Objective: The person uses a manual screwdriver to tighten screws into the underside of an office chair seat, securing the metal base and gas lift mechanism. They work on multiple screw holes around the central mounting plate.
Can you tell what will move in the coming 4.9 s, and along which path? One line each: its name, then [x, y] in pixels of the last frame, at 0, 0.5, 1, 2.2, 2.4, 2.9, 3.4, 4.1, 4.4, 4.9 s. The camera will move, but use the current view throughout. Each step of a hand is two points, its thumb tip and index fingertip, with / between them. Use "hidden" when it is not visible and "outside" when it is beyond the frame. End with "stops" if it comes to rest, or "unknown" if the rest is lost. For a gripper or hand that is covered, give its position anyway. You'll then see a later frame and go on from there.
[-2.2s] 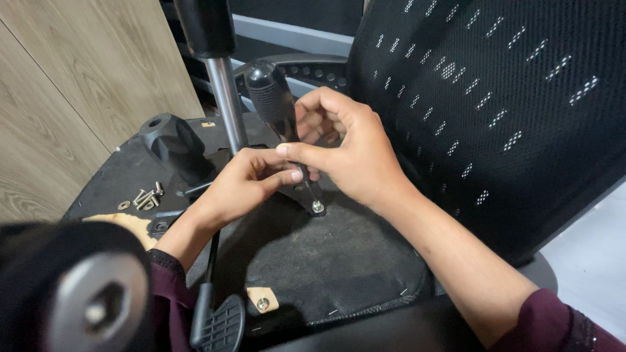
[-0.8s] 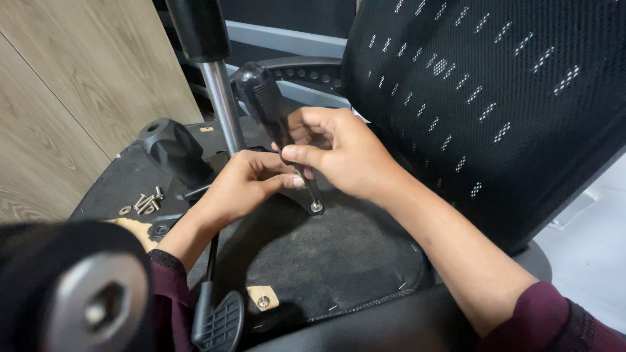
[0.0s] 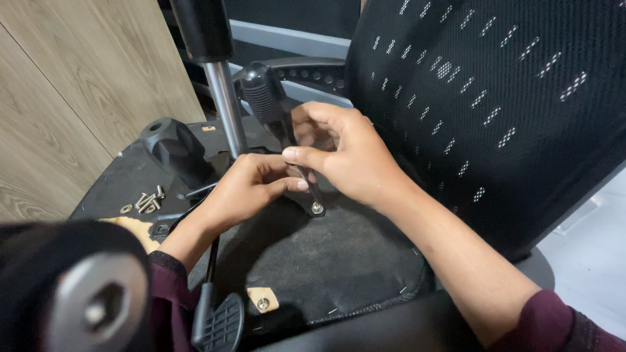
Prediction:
black-handled screwdriver: [282, 132] [290, 135] [302, 148] [303, 133] [303, 131] [312, 132] [339, 113] [337, 120] stops
left hand: [304, 184]/[311, 177] [304, 186]/[314, 182] [307, 188]/[307, 184] [312, 188]/[315, 184] [312, 188]/[312, 185] [315, 194]/[319, 186] [314, 205]/[321, 194] [327, 222]/[325, 198] [317, 213]/[320, 202] [317, 214]/[326, 205]
right hand: [289, 152]/[286, 132] [287, 157]/[298, 135] [304, 175]/[301, 150] [294, 152]/[296, 125] [301, 152]/[297, 122] [302, 150]/[307, 128] [327, 129]/[333, 100] [324, 134]/[332, 106] stops

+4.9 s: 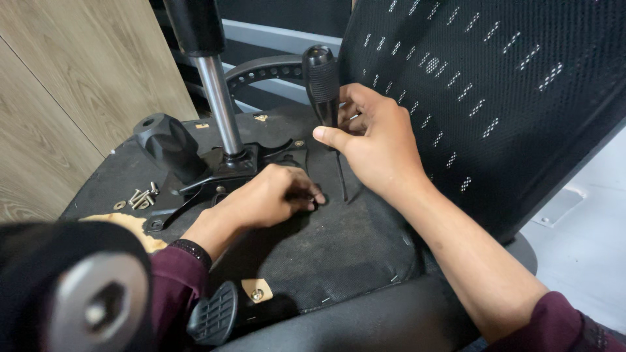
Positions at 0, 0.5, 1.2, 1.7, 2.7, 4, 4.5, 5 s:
left hand: [312, 208]/[321, 199] [321, 215]/[316, 185] [319, 218]/[319, 191] [318, 209]/[305, 198] [317, 210]/[304, 198] [313, 210]/[309, 199] [324, 224]/[298, 193] [315, 211]/[308, 203]
right hand: [318, 132]/[326, 103] [317, 134]/[326, 107] [315, 139]/[326, 109] [317, 138]/[327, 108] [317, 138]/[331, 109] [321, 133]/[342, 104] [322, 134]/[342, 108] [321, 136]/[341, 112]

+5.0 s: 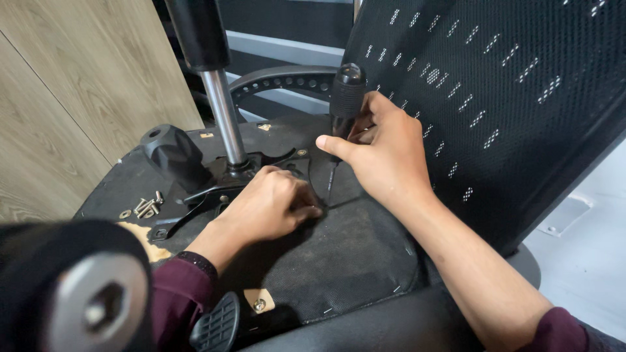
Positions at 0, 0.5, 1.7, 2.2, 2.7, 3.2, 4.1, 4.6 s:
left hand: [317, 215]/[310, 208] [309, 216]/[314, 204] [314, 208]/[298, 200] [315, 211]/[314, 204] [320, 209]/[295, 202] [316, 212]/[313, 204] [308, 207]/[315, 200] [323, 204]/[312, 198]

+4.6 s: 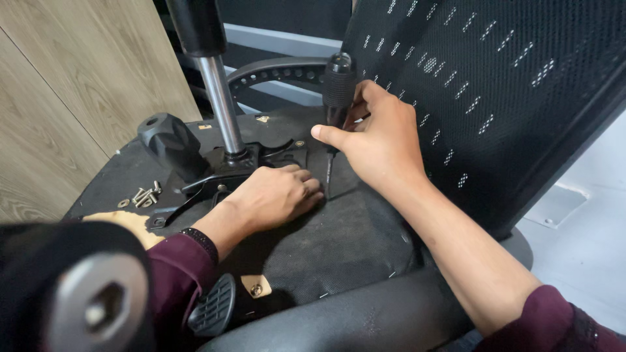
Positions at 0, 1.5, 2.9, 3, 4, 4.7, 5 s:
black-handled screwdriver: [335, 120] [344, 123] [353, 119] stops
left hand: [322, 198]/[310, 191] [313, 205]/[318, 186] [316, 202]/[299, 194] [319, 202]/[301, 196] [310, 203]/[312, 195] [315, 200]/[315, 175] [314, 208]/[311, 197]
right hand: [318, 132]/[341, 107] [325, 127]/[348, 106] [336, 123]/[358, 112] [336, 123]/[358, 112] [336, 123]/[359, 112] [332, 125]/[354, 110] [335, 120]/[354, 107]

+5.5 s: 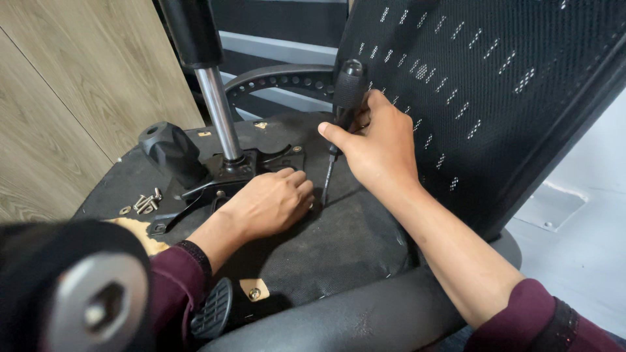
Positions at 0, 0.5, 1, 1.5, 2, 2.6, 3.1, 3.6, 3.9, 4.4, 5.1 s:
black-handled screwdriver: [340, 124] [340, 128] [340, 128] [339, 127] [339, 156] [333, 214] stops
silver screw: [311, 205] [309, 206] [307, 206] [310, 204] [309, 205] [302, 203] [308, 191] [313, 180] [317, 172] [318, 175] [306, 181]
small metal washer: hidden hidden hidden hidden hidden [299, 214] [299, 214] [299, 214] [294, 210] [296, 209] [297, 184]
left hand: [309, 203]/[301, 196] [306, 204]/[285, 204] [292, 214]/[310, 200] [310, 209]/[298, 198] [308, 199]/[296, 203] [290, 186]/[290, 181] [272, 173]/[280, 171] [278, 177]/[285, 175] [295, 201]/[295, 192] [301, 208]/[289, 196] [300, 181]/[306, 168]
right hand: [325, 126]/[346, 114] [323, 128]/[345, 114] [326, 129]/[348, 117] [321, 131]/[342, 116] [324, 134]/[346, 130] [308, 197]/[326, 180] [300, 203]/[318, 197] [303, 188]/[320, 191] [320, 164]/[324, 167] [320, 163]/[318, 166] [305, 168]/[306, 167]

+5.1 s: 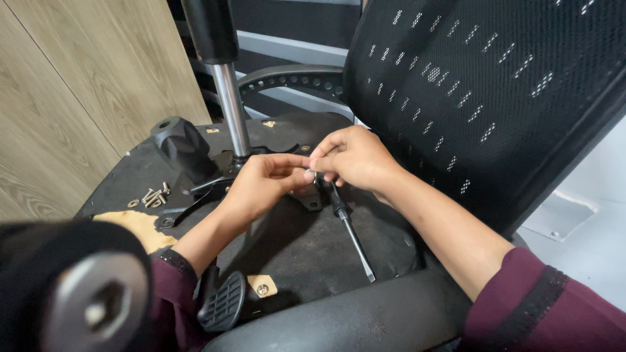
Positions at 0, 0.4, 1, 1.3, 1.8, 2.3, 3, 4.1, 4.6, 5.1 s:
black-handled screwdriver: [341, 212] [341, 212] [336, 205] [347, 199] [333, 163] [322, 164] [238, 204] [234, 204] [246, 205] [244, 214]
silver screw: [314, 177] [285, 163] [141, 196] hidden hidden hidden hidden hidden hidden hidden
small metal washer: [310, 173] [280, 162] hidden hidden hidden hidden hidden hidden hidden hidden
silver screw: [262, 289] [262, 289] [262, 289] [262, 289] [262, 289] [262, 289] [262, 289] [265, 286] [274, 284] [277, 287]
left hand: [308, 176]/[315, 164] [264, 165]/[272, 153] [139, 201]/[138, 196] [144, 200]/[135, 184] [284, 234]/[294, 224] [240, 226]/[235, 268] [186, 211]/[201, 201] [234, 230]/[241, 209] [247, 234]/[255, 203] [234, 220]/[256, 189]
right hand: [314, 164]/[314, 163] [299, 150]/[298, 158] [321, 196]/[337, 168] [332, 182]/[341, 143] [328, 148]/[330, 99] [317, 141]/[331, 75] [225, 190]/[212, 96] [211, 155]/[203, 108] [227, 168]/[202, 106] [193, 157]/[200, 121]

